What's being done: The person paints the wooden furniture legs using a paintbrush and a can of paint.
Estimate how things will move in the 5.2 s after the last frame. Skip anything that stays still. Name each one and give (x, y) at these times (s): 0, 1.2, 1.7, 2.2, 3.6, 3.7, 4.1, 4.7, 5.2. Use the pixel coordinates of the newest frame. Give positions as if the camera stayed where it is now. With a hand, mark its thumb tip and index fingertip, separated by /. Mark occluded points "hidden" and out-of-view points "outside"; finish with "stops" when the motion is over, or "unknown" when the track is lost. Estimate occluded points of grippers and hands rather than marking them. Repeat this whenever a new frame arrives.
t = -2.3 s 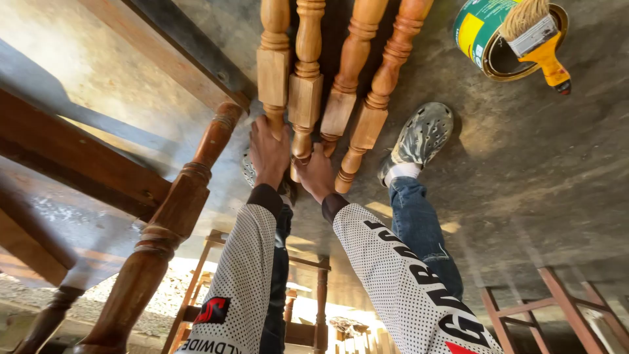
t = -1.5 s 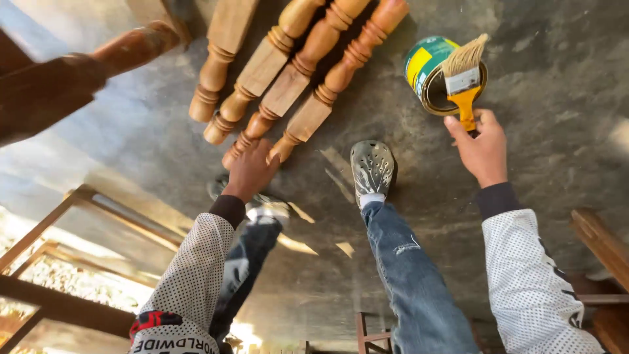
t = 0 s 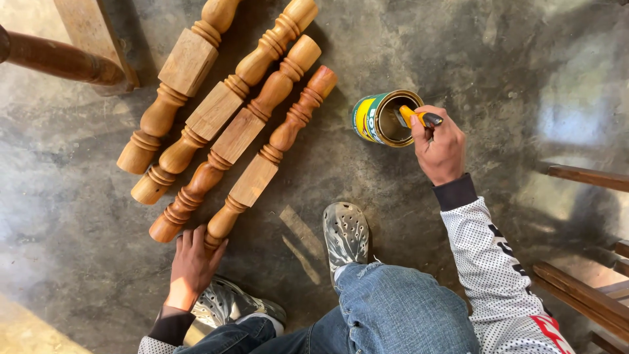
yellow-handled paintbrush: (411, 117) (416, 107) (465, 124) (457, 126) (301, 189) (301, 194) (296, 205) (280, 189) (281, 194)
turned wooden furniture leg with slots: (267, 160) (277, 158) (278, 154) (280, 155) (283, 148) stops
left hand: (225, 244)/(205, 226) (239, 243)/(222, 233) (237, 239)/(222, 226) (245, 244)/(230, 240) (253, 247)/(237, 237) (253, 246)/(238, 238) (253, 247)/(239, 238) (250, 243)/(234, 233) (252, 243)/(236, 234)
right hand: (414, 118)/(419, 114) (416, 109)/(421, 103) (475, 135)/(483, 122) (505, 143)/(495, 120) (291, 192)/(304, 189) (292, 198)/(308, 193) (289, 214)/(300, 209) (270, 192)/(281, 186) (271, 200)/(282, 191)

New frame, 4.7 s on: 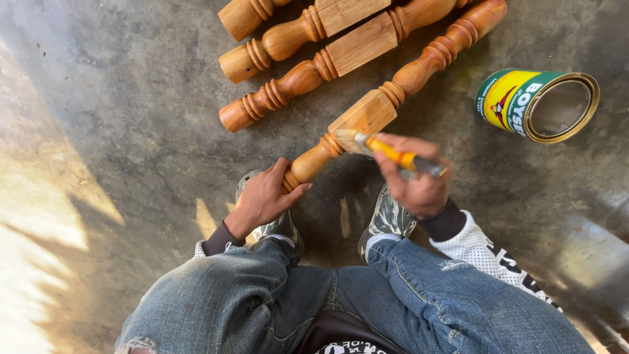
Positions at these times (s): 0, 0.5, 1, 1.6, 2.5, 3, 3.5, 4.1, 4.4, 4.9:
yellow-handled paintbrush: (385, 150) (385, 156) (432, 109) (418, 126) (462, 111) (410, 136) (429, 129) (464, 117) (517, 152) (599, 133)
turned wooden furniture leg with slots: (384, 101) (385, 101) (381, 105) (379, 106) (375, 109) (370, 113) (369, 113) (373, 113) (376, 115) (367, 116)
left hand: (306, 188)/(289, 171) (307, 189)/(291, 172) (302, 188)/(286, 169) (302, 190)/(286, 172) (299, 195)/(280, 169) (298, 194)/(277, 172) (293, 194)/(275, 173) (298, 195)/(283, 173) (296, 190)/(288, 183) (298, 198)/(285, 181)
right hand: (374, 149)/(395, 148) (373, 158)/(395, 155) (421, 102)/(444, 103) (404, 122)/(427, 127) (448, 112)/(473, 116) (401, 136)/(415, 138) (421, 128)/(434, 134) (457, 116)/(476, 110) (510, 149)/(549, 153) (588, 125)/(615, 127)

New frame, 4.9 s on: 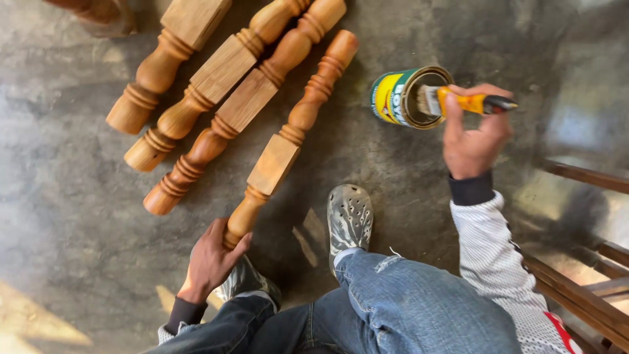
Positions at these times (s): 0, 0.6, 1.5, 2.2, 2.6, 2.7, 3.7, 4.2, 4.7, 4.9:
yellow-handled paintbrush: (458, 101) (445, 93) (483, 134) (315, 180) (311, 174) (326, 159) (311, 169) (301, 180) (306, 164) (327, 134)
left hand: (248, 239)/(232, 228) (250, 238)/(232, 227) (250, 237)/(236, 238) (255, 231)/(243, 223) (255, 231)/(245, 225) (256, 232)/(246, 226) (256, 230)/(244, 222) stops
right hand: (449, 97)/(465, 93) (437, 90)/(450, 90) (490, 139)/(508, 145) (311, 179)/(330, 171) (308, 174)/(325, 166) (320, 159)/(339, 153) (307, 167)/(326, 160) (293, 180)/(312, 171) (300, 163)/(318, 156) (317, 132)/(339, 127)

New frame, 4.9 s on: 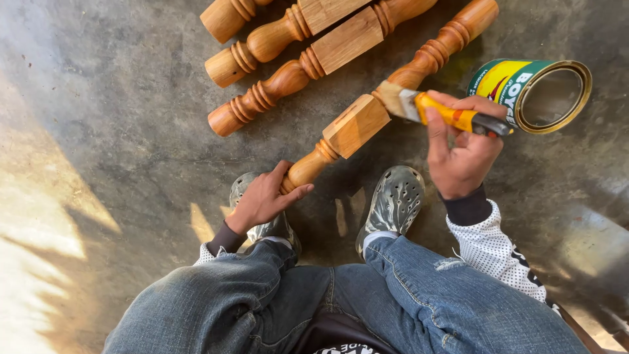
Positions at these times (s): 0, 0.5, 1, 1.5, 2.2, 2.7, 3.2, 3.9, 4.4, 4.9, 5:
yellow-handled paintbrush: (434, 109) (413, 132) (420, 133) (425, 136) (424, 122) (456, 109) outside (577, 99) (583, 102) (577, 151) (493, 156)
turned wooden furniture leg with slots: (377, 106) (371, 105) (374, 106) (374, 103) (373, 107) (374, 109) (375, 120) (367, 123) (363, 125) (369, 115) (373, 113)
left hand: (308, 190)/(294, 176) (306, 189)/(293, 177) (307, 190)/(295, 182) (306, 190)/(295, 183) (306, 192)/(287, 189) (300, 192)/(290, 183) (296, 204)/(291, 187) (297, 204)/(291, 189) (295, 207)/(289, 193) (300, 198)/(288, 181) (302, 198)/(291, 181)
right hand: (424, 104)/(452, 105) (407, 130)/(434, 131) (411, 130)/(432, 136) (416, 134)/(443, 136) (423, 127)/(452, 121) (454, 109)/(485, 107) outside (567, 92)/(590, 95) (571, 94)/(598, 98) (602, 158)/outside (506, 158)/(541, 152)

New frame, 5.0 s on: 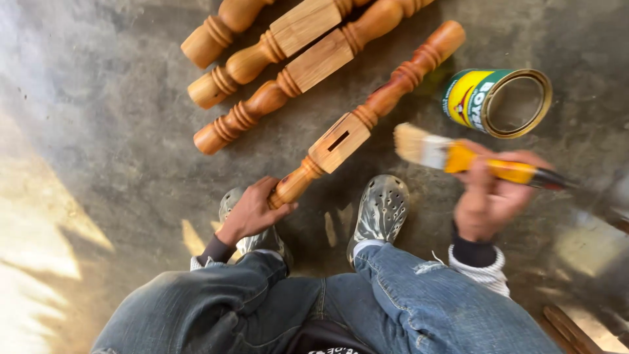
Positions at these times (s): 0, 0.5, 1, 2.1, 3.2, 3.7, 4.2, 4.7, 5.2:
yellow-handled paintbrush: (467, 159) (419, 151) (424, 144) (384, 134) (393, 135) (405, 130) (368, 155) (397, 134) (371, 150)
right hand: (479, 161)/(510, 154) (418, 148)/(444, 152) (418, 141)/(442, 146) (377, 133)/(391, 132) (384, 135)/(401, 138) (397, 130)/(417, 133) (359, 159)/(379, 154) (393, 134)/(411, 140) (362, 151)/(378, 153)

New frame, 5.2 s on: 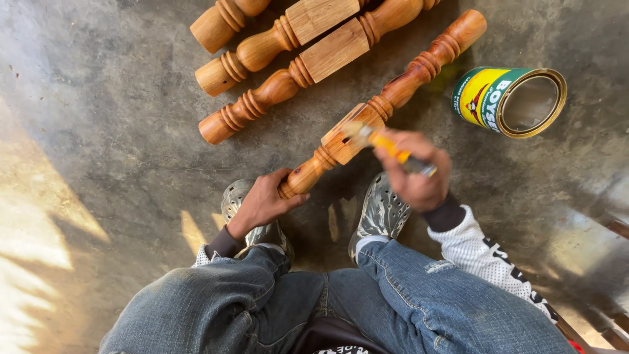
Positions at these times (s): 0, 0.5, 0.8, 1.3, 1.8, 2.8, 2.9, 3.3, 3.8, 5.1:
yellow-handled paintbrush: (385, 146) (397, 185) (610, 138) (581, 98) (547, 93) outside outside (404, 164) (392, 161) (372, 163)
turned wooden furniture leg with slots: (372, 114) (375, 117) (366, 115) (361, 109) (354, 115) (363, 112) (364, 113) (366, 113) (368, 112) (372, 110)
left hand: (303, 201)/(296, 181) (305, 205)/(290, 181) (289, 194)/(281, 178) (292, 192)/(282, 173) (291, 197)/(281, 176) (295, 192)/(281, 175) (296, 192)/(280, 176) (300, 193)/(287, 172) stops
right hand: (376, 146)/(393, 149) (386, 190)/(406, 186) outside (582, 95)/(600, 91) (544, 83)/(556, 87) outside outside (389, 169)/(421, 156) (377, 162)/(399, 162) (361, 168)/(377, 162)

